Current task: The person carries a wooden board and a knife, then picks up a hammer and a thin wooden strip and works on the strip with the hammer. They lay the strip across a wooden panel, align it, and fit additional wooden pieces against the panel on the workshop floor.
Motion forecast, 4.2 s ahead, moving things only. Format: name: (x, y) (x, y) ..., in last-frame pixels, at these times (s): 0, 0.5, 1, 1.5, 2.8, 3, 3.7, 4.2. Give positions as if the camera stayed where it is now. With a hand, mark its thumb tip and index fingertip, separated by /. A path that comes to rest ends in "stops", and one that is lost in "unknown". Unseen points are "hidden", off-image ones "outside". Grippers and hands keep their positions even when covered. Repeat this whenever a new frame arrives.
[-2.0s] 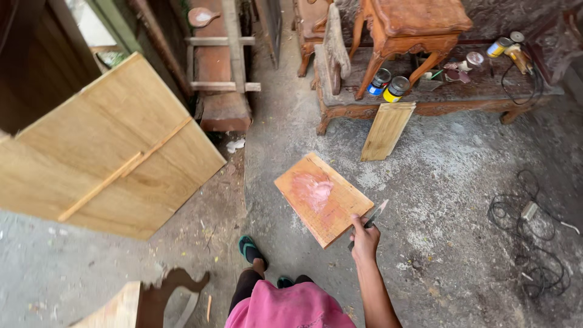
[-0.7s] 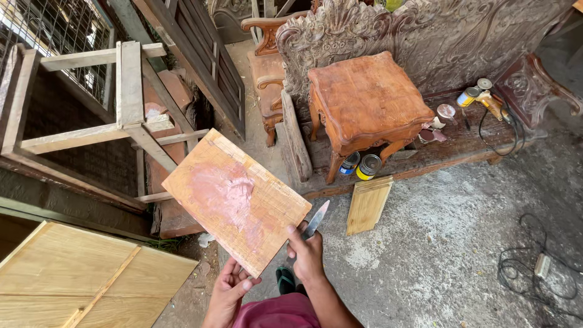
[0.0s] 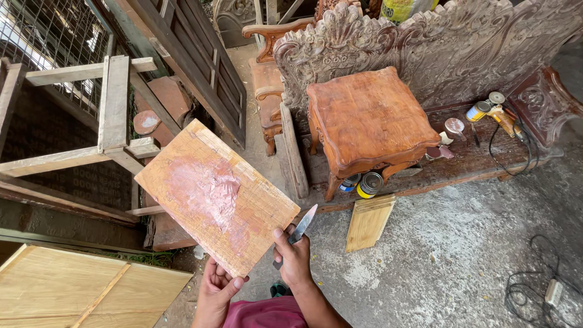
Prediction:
wooden board with pink putty: (217, 197) (186, 186) (94, 140) (19, 160) (11, 184) (11, 184) hidden hidden
knife: (297, 234) (274, 227) (305, 186) (192, 149) (61, 163) hidden hidden hidden
left hand: (241, 279)/(228, 249) (196, 269)/(188, 240) (125, 208)/(121, 188) (104, 197)/(94, 188) outside outside outside outside
right hand: (278, 229)/(275, 233) (253, 241)/(250, 225) (293, 199)/(302, 193) (198, 162)/(195, 144) (105, 211)/(102, 211) (142, 265)/(126, 268) outside outside

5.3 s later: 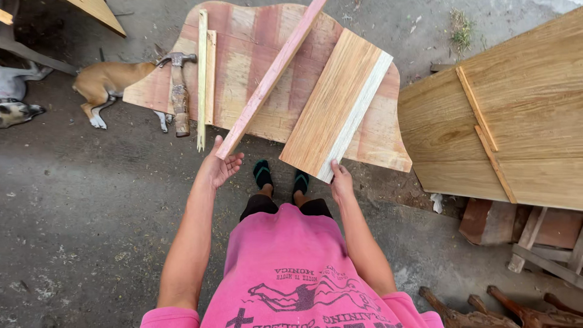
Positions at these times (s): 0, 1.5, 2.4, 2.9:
wide wooden plank: (271, 77) (316, 101) (313, 111) (313, 111)
wooden plank with white edge: (337, 105) (377, 134) (376, 129) (377, 128)
left hand: (217, 130)/(240, 139) (261, 152)/(235, 149) (269, 153)/(242, 150) (276, 153)/(282, 156)
right hand: (331, 150)/(324, 153) (374, 185)/(364, 182) (369, 180)/(360, 174) (366, 163)/(364, 168)

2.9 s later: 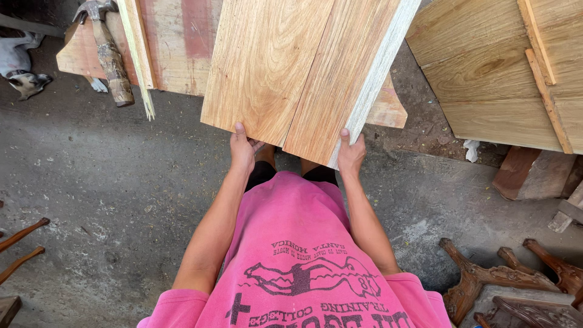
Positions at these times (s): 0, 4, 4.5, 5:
wooden plank with white edge: (351, 73) (348, 101) (350, 102) (355, 86)
right hand: (342, 119)/(349, 123) (336, 148)/(349, 143) (337, 149)/(349, 144) (356, 144)/(375, 142)

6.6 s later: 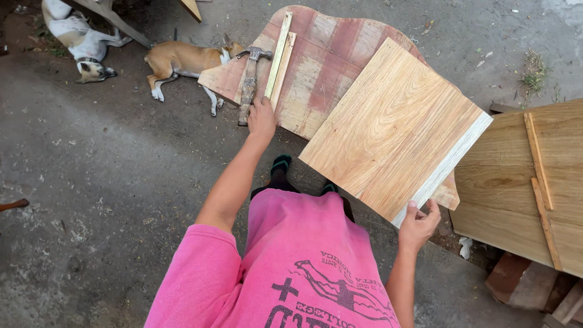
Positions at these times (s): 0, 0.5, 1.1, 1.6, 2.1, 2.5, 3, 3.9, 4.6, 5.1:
thin pale strip with splintered end: (276, 60) (273, 78) (288, 86) (243, 59) (187, 64) (268, 30) (509, 259) outside outside outside
claw hammer: (249, 84) (249, 84) (249, 84) (249, 84) (257, 84) (372, 113) outside outside outside outside
left hand: (273, 111)/(265, 97) (271, 133)/(272, 112) (275, 140)/(291, 128) (265, 128)/(277, 112) (185, 112)/(175, 82) (242, 56)/(242, 21) (456, 234)/(469, 223) (451, 293)/(468, 283) (451, 296)/(469, 286) (463, 300)/(489, 284)
right hand: (413, 201)/(433, 199) (378, 210)/(398, 210) (308, 178)/(316, 165) (274, 170)/(283, 154) (240, 100)/(228, 87) (375, 116)/(376, 101) outside outside outside outside

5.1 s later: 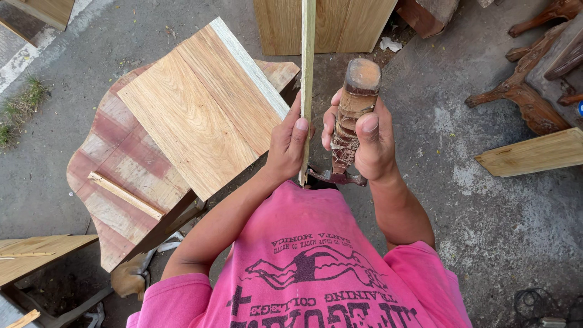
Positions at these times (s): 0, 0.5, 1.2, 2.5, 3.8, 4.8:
thin pale strip with splintered end: (307, 82) (284, 73) (286, 63) (316, 112) (305, 147) (310, 142)
claw hammer: (351, 126) (321, 152) (297, 146) (505, 143) (487, 166) (524, 138)
left hand: (302, 121)/(300, 89) (288, 109)/(281, 82) (290, 102)/(286, 75) (324, 123)/(325, 103) (331, 120)/(340, 139) (335, 119)/(338, 132)
right hand: (374, 125)/(339, 99) (369, 175)/(330, 129) (353, 160)/(315, 122) (558, 182)/(526, 115) (462, 200)/(495, 130) (538, 166)/(547, 96)

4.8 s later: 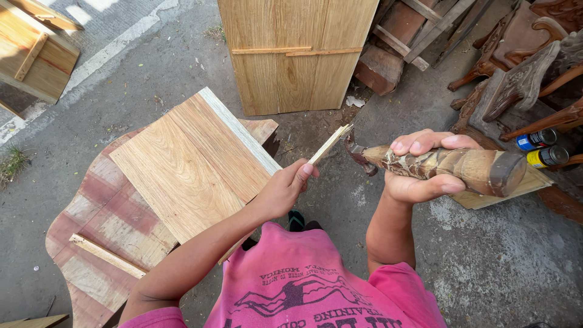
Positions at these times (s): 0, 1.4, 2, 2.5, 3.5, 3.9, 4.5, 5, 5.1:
thin pale strip with splintered end: (290, 187) (275, 162) (315, 170) (352, 140) (465, 106) (500, 104) (522, 91) (517, 88) (514, 90)
claw hammer: (430, 165) (377, 163) (402, 244) (475, 200) (522, 188) (531, 152) (548, 125) (542, 122) (550, 117)
left hand: (309, 166)/(314, 177) (286, 151)/(289, 157) (324, 170)/(323, 161) (370, 129)/(364, 133) (468, 106)/(462, 111) (507, 102)/(494, 107) (533, 91)/(517, 96) stops
right hand: (458, 187)/(455, 138) (362, 160)/(382, 156) (411, 250)/(408, 239) (462, 218)/(485, 205) (504, 187)/(503, 190) (517, 153)/(520, 159) (542, 125)/(547, 131) (538, 119)/(542, 128) (545, 113)/(549, 122)

